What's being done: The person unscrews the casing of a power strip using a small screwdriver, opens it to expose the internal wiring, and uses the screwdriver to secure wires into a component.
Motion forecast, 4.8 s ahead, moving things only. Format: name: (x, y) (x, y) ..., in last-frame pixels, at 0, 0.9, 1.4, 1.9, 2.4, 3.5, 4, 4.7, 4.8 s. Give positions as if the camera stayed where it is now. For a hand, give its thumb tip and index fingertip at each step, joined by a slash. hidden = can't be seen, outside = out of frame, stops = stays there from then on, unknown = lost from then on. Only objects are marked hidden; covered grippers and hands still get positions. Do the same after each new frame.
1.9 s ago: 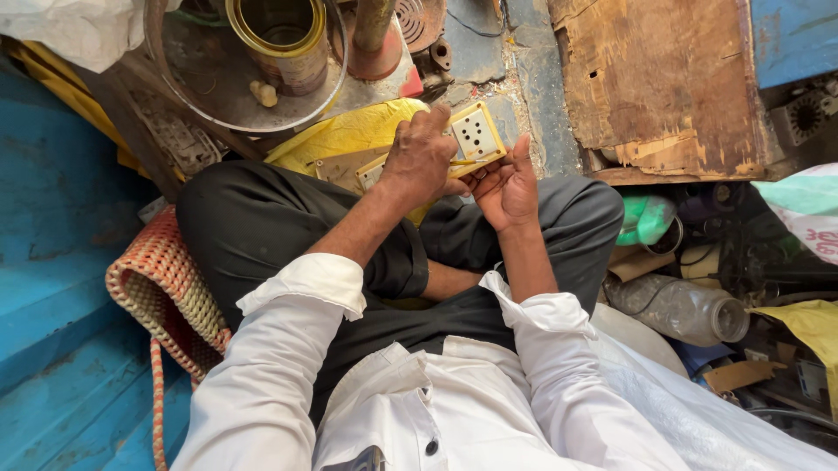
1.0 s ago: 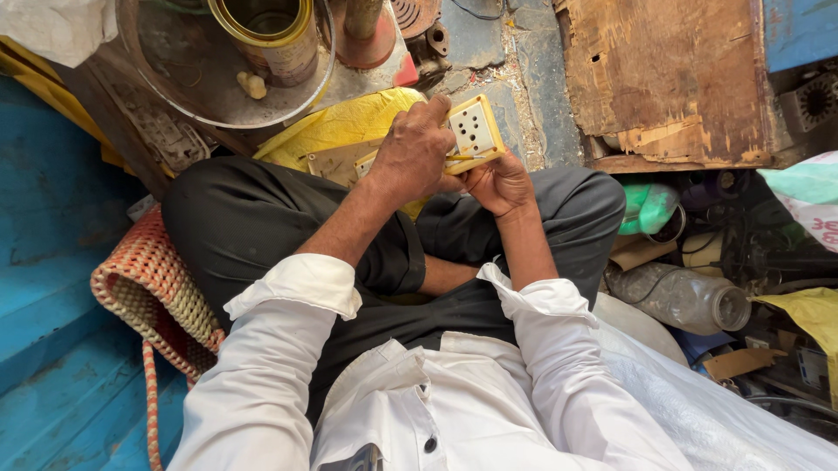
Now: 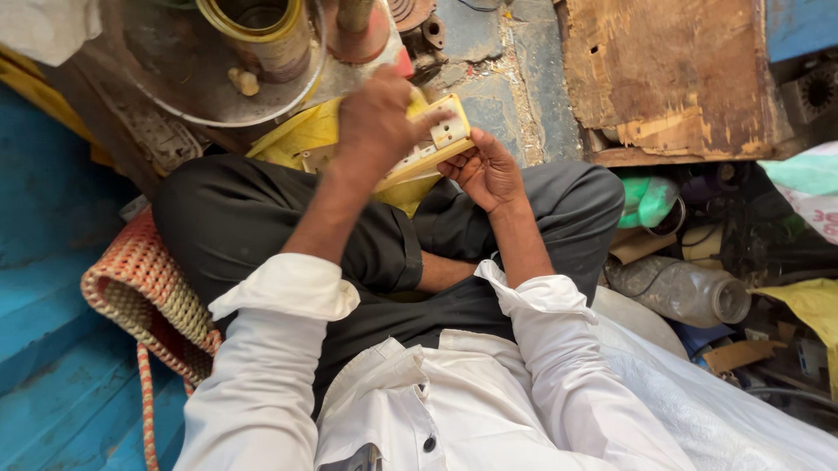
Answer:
small yellow screwdriver: (438, 138) (431, 127) (442, 137) (445, 135) (439, 139) (420, 120) (424, 123) (436, 114) (439, 114)
left hand: (455, 116)/(399, 115) (446, 181)/(423, 110) (444, 179)/(425, 110) (453, 180)/(430, 117) (451, 178)/(435, 105) (417, 124)/(414, 110) (424, 125)/(417, 111) (453, 120)/(445, 84) (455, 122)/(447, 81)
right hand: (480, 130)/(458, 130) (479, 139)/(456, 139) (481, 131)/(446, 129) (475, 150)/(449, 126) (476, 151)/(450, 128) (474, 143)/(446, 125) stops

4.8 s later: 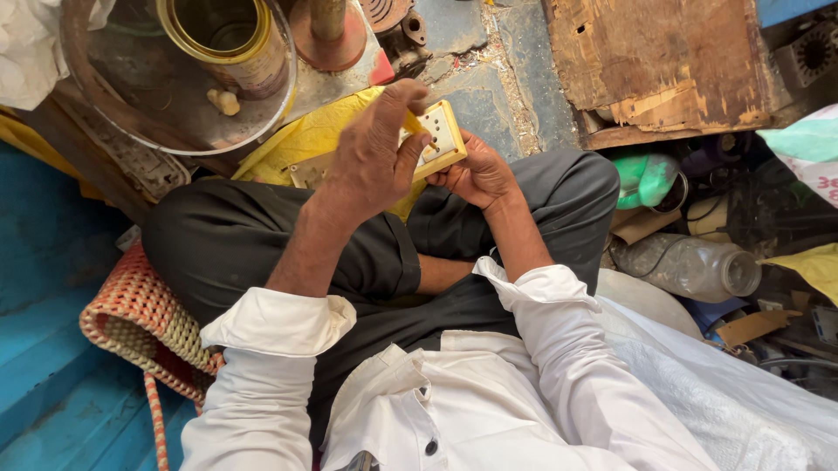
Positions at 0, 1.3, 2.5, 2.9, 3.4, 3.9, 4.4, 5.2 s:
yellow power strip faceplate with white sockets: (399, 157) (388, 157) (386, 160) (386, 156) (380, 141) (386, 145) (394, 164) (409, 165)
left hand: (431, 131)/(417, 92) (429, 131)/(411, 87) (417, 121)/(403, 81) (424, 169)/(395, 98) (395, 167)/(384, 97) (398, 176)/(389, 104) (420, 197)/(423, 120) (433, 203)/(433, 127)
right hand: (457, 147)/(431, 128) (453, 148)/(428, 131) (453, 147)/(427, 130) (448, 151)/(427, 129) (424, 158)/(423, 150) (440, 136)/(439, 124) (466, 123)/(449, 126) (485, 117)/(450, 127)

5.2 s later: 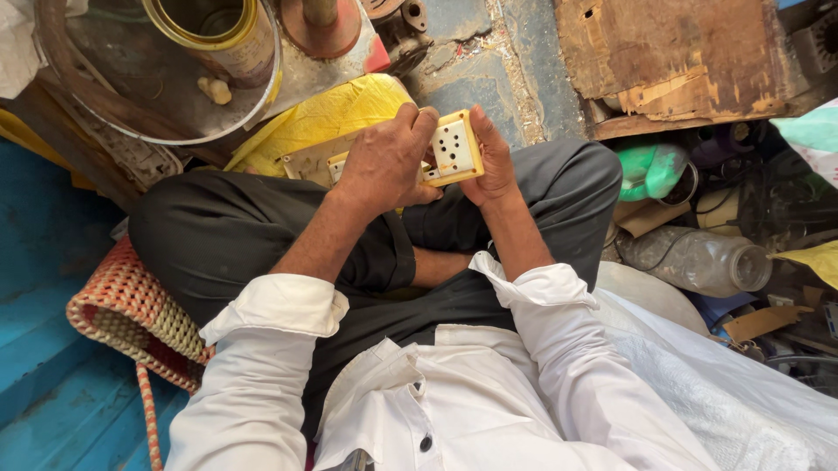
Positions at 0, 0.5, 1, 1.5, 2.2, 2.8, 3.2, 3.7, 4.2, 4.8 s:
yellow power strip faceplate with white sockets: (406, 157) (407, 154) (407, 151) (412, 155) (413, 154) (409, 154) (411, 154) (392, 153) (397, 155) (388, 165)
small yellow screwdriver: hidden hidden hidden (401, 111) (419, 113) (411, 114) (417, 116) (414, 117) (414, 129) (409, 150)
left hand: (431, 195)/(429, 117) (432, 192)/(429, 108) (440, 190)/(426, 101) (424, 117)/(414, 92) (422, 113)/(414, 101) (424, 111)/(409, 99) (426, 120)/(415, 102) (426, 118)/(419, 99) (406, 141)/(395, 135) (405, 158)/(394, 157)
right hand: (485, 106)/(449, 116) (485, 110)/(451, 114) (480, 123)/(440, 112) (475, 112)/(437, 110) (469, 111)/(434, 116) (464, 114)/(431, 115) (463, 117)/(432, 116) (456, 119)/(431, 116) (455, 125)/(422, 121) (438, 151)/(417, 138)

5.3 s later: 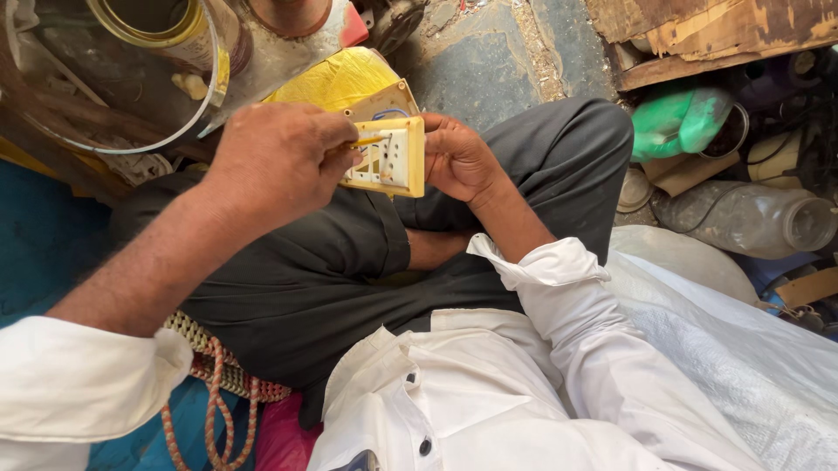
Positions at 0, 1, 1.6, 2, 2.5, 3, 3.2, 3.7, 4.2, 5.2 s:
yellow power strip faceplate with white sockets: (363, 154) (371, 158) (361, 174) (357, 170) (357, 171) (362, 169) (364, 166) stops
small yellow screwdriver: (365, 140) (385, 146) (361, 154) (369, 165) (366, 162) (370, 161) (378, 156) hidden hidden hidden
left hand: (358, 156)/(343, 145) (363, 153)/(350, 151) (365, 156)/(334, 158) (365, 174)/(343, 172) (353, 169)/(339, 155) (357, 174)/(341, 151) (365, 164)/(343, 155) (372, 161)/(350, 158) (359, 159)/(359, 144) (368, 152)/(353, 153)
right hand: (429, 131)/(399, 123) (430, 129)/(409, 129) (407, 156)/(386, 155) (407, 147)/(383, 147) (408, 146)/(388, 143) (413, 144)/(390, 141) (417, 139)/(396, 139) stops

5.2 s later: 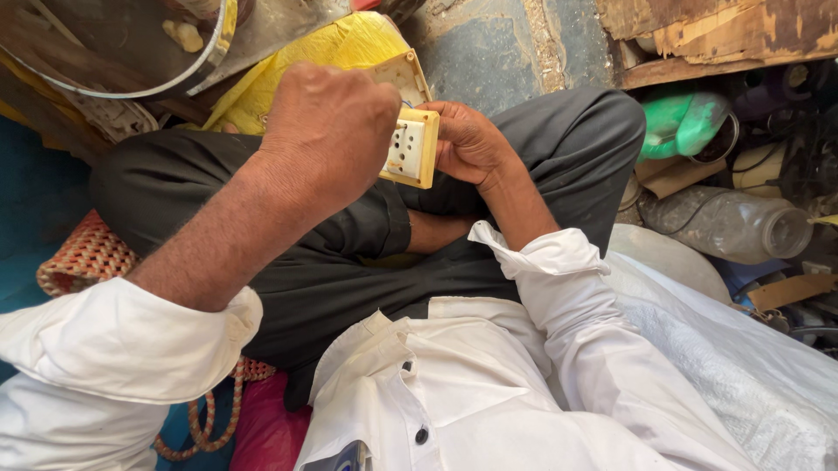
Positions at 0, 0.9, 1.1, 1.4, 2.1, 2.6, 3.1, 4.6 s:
left hand: (381, 126)/(365, 126) (387, 131)/(381, 113) (391, 126)/(368, 123) (390, 125)/(372, 122) (382, 124)/(379, 102) (384, 120)/(380, 112) stops

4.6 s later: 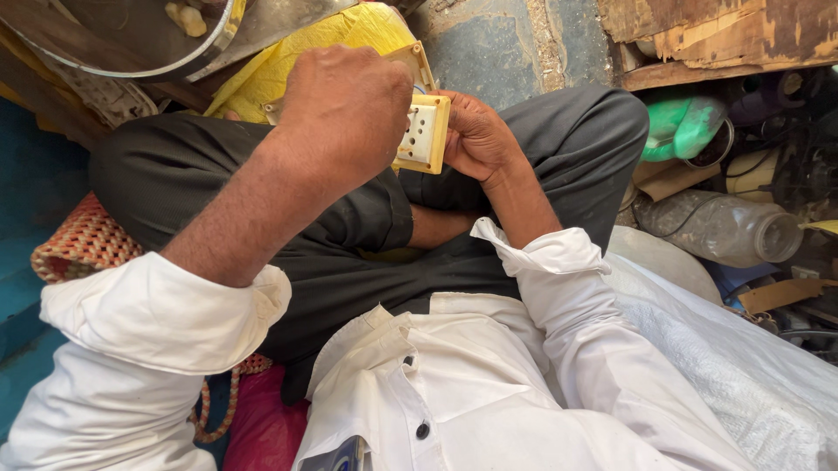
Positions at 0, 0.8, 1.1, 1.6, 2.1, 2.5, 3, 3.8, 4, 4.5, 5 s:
left hand: (388, 126)/(384, 102) (394, 122)/(363, 122) (380, 117)/(360, 119) (390, 121)/(366, 104) (394, 111)/(375, 100) (390, 95)/(387, 87) (393, 115)/(373, 88) (382, 109)/(373, 80) (384, 112)/(368, 92) (386, 110)/(371, 90) (376, 120)/(366, 108)
right hand: (446, 103)/(418, 101) (442, 109)/(422, 104) (442, 108)/(423, 104) (441, 108)/(421, 104) (444, 100)/(422, 100) (449, 86)/(423, 89) (450, 87)/(423, 88) (448, 91)/(420, 92) (448, 96)/(419, 93) (445, 100)/(415, 94) (443, 88)/(414, 84)

